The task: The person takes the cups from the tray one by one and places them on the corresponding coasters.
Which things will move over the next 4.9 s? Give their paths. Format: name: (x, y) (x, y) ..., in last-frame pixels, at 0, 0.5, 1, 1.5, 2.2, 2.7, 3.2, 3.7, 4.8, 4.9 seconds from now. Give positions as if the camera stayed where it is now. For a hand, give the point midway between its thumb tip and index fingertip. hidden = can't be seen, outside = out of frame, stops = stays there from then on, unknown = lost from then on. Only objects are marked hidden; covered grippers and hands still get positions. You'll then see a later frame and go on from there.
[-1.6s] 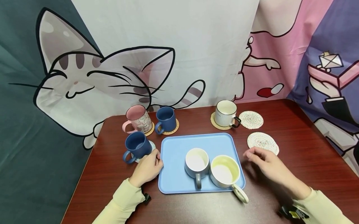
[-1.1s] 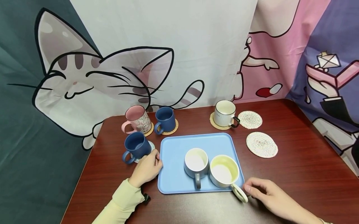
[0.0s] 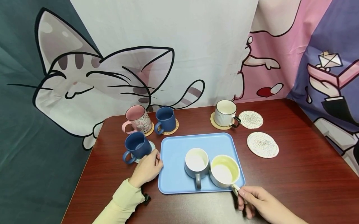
pale yellow mug with ring handle: (225, 172) (225, 172) (225, 171) (225, 170) (229, 161) (250, 140) (260, 120) (256, 113) stops
right hand: (240, 201) (239, 199) (239, 197) (240, 194) (248, 182) (268, 161) (276, 137) (271, 124) stops

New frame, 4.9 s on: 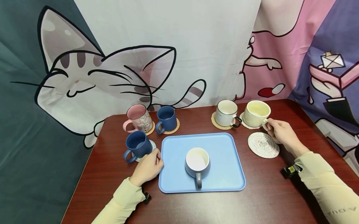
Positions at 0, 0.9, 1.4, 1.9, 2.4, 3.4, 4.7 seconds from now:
right hand: (270, 125) (272, 125) (277, 125) (265, 134) (241, 154) (201, 191) (215, 181)

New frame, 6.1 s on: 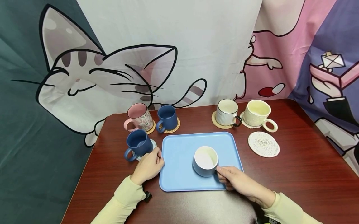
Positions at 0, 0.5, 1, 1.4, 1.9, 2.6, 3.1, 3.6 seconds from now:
gray mug with white interior: (205, 161) (210, 157) (227, 149) (241, 144) (258, 139) (270, 139) stops
right hand: (221, 176) (227, 172) (245, 163) (259, 157) (275, 153) (286, 153) stops

